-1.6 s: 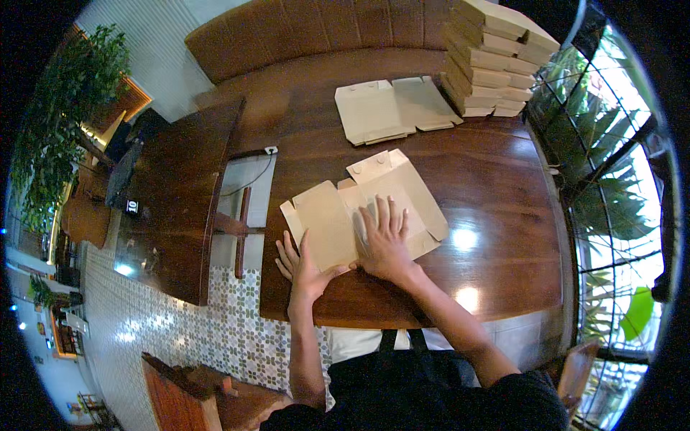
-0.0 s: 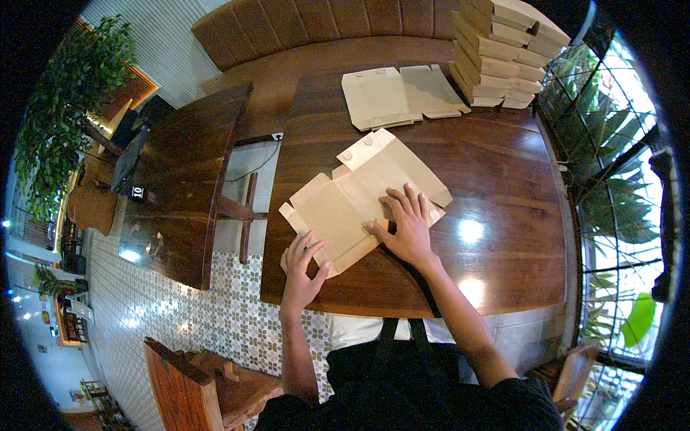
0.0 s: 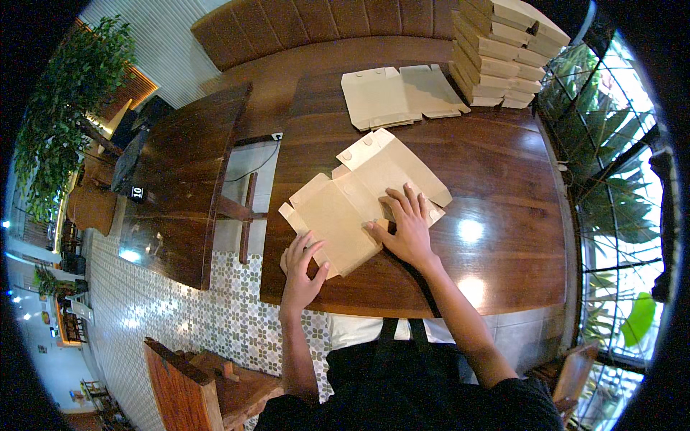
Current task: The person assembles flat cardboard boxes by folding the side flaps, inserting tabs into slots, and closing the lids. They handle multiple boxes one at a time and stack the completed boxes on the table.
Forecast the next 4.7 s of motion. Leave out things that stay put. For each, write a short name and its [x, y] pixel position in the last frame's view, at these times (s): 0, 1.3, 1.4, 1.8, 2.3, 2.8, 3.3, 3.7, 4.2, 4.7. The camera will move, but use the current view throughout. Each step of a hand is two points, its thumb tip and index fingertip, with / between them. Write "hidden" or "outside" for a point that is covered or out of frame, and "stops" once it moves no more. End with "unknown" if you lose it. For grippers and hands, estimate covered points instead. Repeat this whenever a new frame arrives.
brown cardboard clamshell box: [364, 201] [367, 204] [367, 203] [365, 203] [390, 200] [389, 196] stops
left hand: [330, 266]/[323, 245] [320, 255]/[301, 232] [322, 253]/[308, 230] [318, 248]/[302, 227] [352, 271]/[340, 249] [319, 222]/[310, 212] [318, 231]/[308, 215] [308, 194]/[298, 188] [353, 213]/[329, 194] [363, 222]/[335, 197]
right hand: [370, 226]/[386, 198] [382, 239]/[377, 220] [381, 239]/[377, 220] [384, 236]/[380, 220] [408, 219]/[406, 211] [390, 238]/[390, 215] [383, 244]/[381, 222] [383, 244]/[381, 222] [382, 245]/[381, 220] [346, 213]/[342, 191]

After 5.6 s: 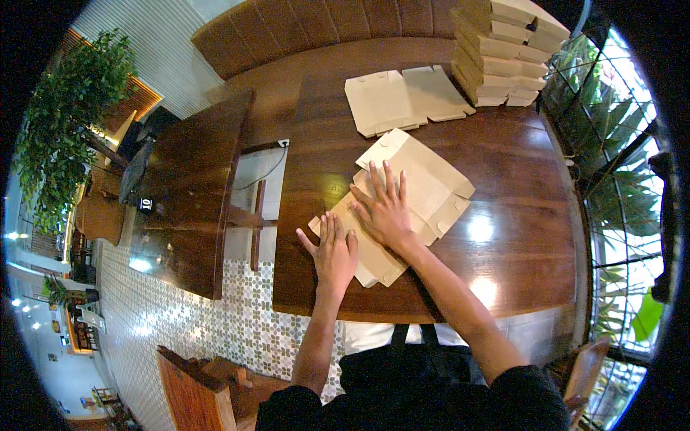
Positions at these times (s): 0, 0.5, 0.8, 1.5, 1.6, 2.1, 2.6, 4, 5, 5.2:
brown cardboard clamshell box: [392, 209] [393, 205] [396, 214] [397, 214] [397, 215] [424, 232] [418, 232] [407, 239] [408, 246] [409, 245]
left hand: [350, 234]/[331, 216] [355, 240]/[350, 211] [366, 199]/[360, 173] [388, 203]/[361, 187] [390, 205]/[363, 188] [392, 224]/[370, 207] [432, 183]/[421, 165] [448, 195]/[441, 179] [449, 192]/[450, 185] [449, 193]/[449, 190]
right hand: [353, 206]/[352, 187] [422, 208]/[417, 188] [429, 222]/[424, 201] [430, 218]/[427, 201] [431, 218]/[427, 201] [468, 183]/[472, 171] [454, 182]/[461, 180] [452, 192]/[456, 190] [458, 198]/[459, 197] [458, 200]/[459, 200]

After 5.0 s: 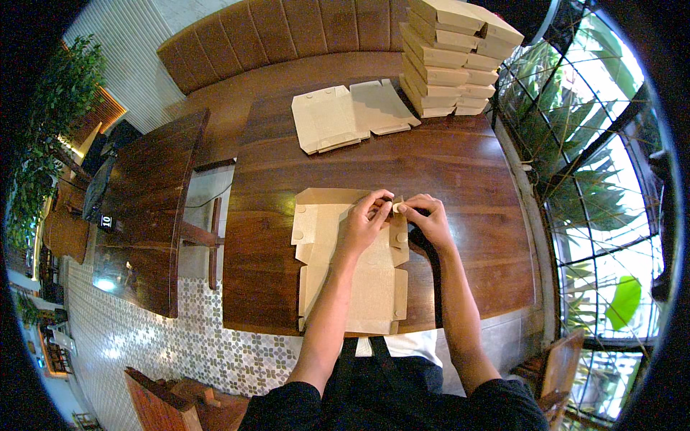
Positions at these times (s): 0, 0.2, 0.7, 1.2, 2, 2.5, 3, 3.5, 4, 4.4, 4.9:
brown cardboard clamshell box: [351, 260] [352, 259] [352, 259] [353, 259] [353, 263] [355, 265] [356, 255] [353, 241] [358, 250] [373, 250] [375, 251]
left hand: [390, 204]/[391, 197] [390, 205]/[390, 202] [392, 206]/[388, 201] [395, 207]/[389, 206] [397, 211]/[392, 207] [399, 215]/[398, 208] [309, 209]/[301, 208] [315, 193]/[317, 192] [308, 198]/[316, 198] [323, 206]/[325, 207] [323, 207]/[322, 211]
right hand: [401, 210]/[402, 208] [401, 211]/[402, 211] [399, 212]/[401, 211] [399, 216]/[404, 213] [397, 216]/[405, 215] [405, 210]/[414, 213] [404, 205]/[411, 208] [340, 186]/[343, 171] [329, 201]/[333, 184] [334, 207]/[334, 199] [330, 209]/[332, 200]

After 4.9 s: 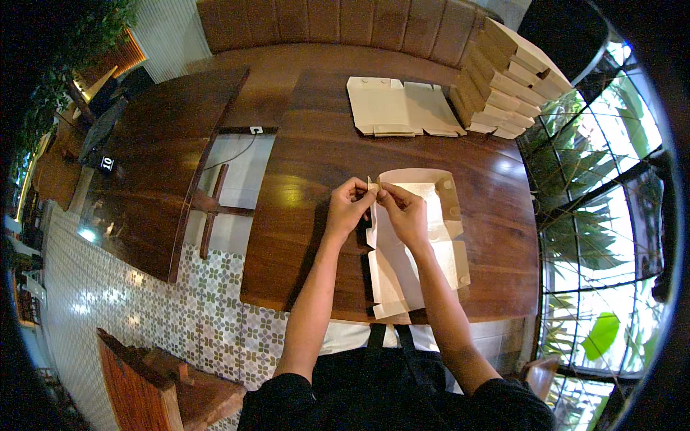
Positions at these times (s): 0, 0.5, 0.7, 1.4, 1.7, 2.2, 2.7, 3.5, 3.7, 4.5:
brown cardboard clamshell box: [417, 241] [419, 242] [420, 241] [413, 230] [410, 223] [411, 218] [422, 215] [421, 212] [423, 210] [427, 209]
left hand: [375, 189]/[372, 193] [378, 192]/[375, 194] [377, 187]/[377, 192] [359, 185]/[354, 188] [369, 198]/[356, 207] [367, 201]/[360, 212] [378, 212]/[374, 213] [381, 206]/[372, 207] [383, 206]/[373, 208] [384, 205]/[380, 203]
right hand: [382, 193]/[382, 185] [381, 191]/[383, 186] [384, 188]/[383, 186] [381, 205]/[381, 201] [367, 243]/[378, 230] [380, 230]/[380, 228] [386, 208]/[385, 212] [387, 209]/[383, 208] [387, 210]/[385, 209] [393, 205]/[391, 204]

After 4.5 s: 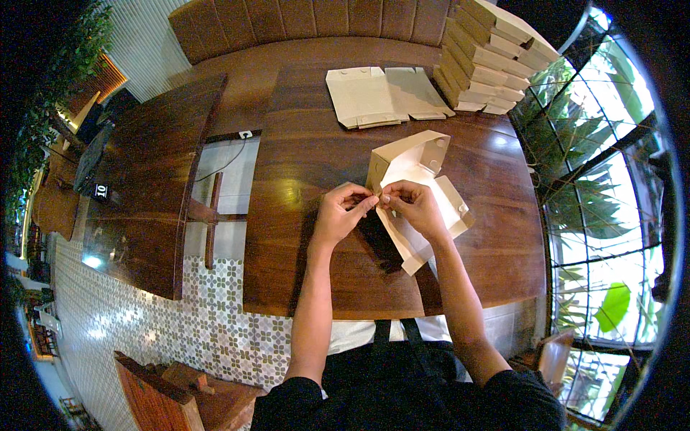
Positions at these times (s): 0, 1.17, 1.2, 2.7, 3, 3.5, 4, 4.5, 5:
brown cardboard clamshell box: [420, 197] [382, 215] [380, 216] [388, 182] [380, 182] [376, 188] [379, 181] [383, 178] [396, 193]
left hand: [375, 198]/[372, 197] [341, 186]/[332, 183] [339, 187]/[331, 186] [420, 196]/[415, 191] [414, 194]/[408, 191] [405, 185]/[401, 185] [410, 186]/[404, 181] [415, 188]/[408, 179] [420, 201]/[414, 188]
right hand: [385, 197]/[384, 196] [387, 194]/[385, 185] [396, 196]/[394, 188] [431, 169]/[430, 166] [426, 172]/[427, 166] [417, 185]/[420, 178] [421, 186]/[426, 183] [419, 187]/[424, 182] [428, 176]/[434, 168]

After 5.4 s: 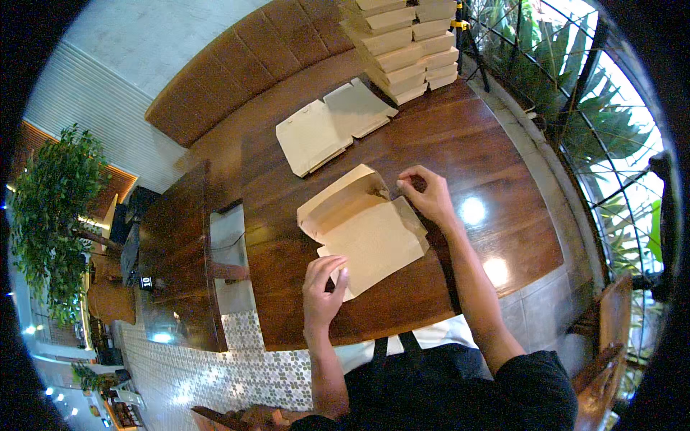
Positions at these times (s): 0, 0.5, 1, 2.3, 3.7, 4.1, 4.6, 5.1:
brown cardboard clamshell box: [361, 228] [359, 227] [315, 212] [352, 243] [339, 238] stops
left hand: [346, 270]/[341, 259] [310, 210]/[300, 192] [318, 287]/[322, 280] [381, 222]/[386, 241] [374, 214]/[367, 212] [375, 215]/[370, 213] [371, 214]/[364, 209] [372, 218]/[366, 209]
right hand: [400, 183]/[404, 178] [404, 189]/[404, 182] [432, 161]/[428, 160] [396, 204]/[392, 194] [381, 209]/[379, 202] [381, 210]/[381, 202] [379, 212]/[379, 203] [380, 217]/[380, 210]

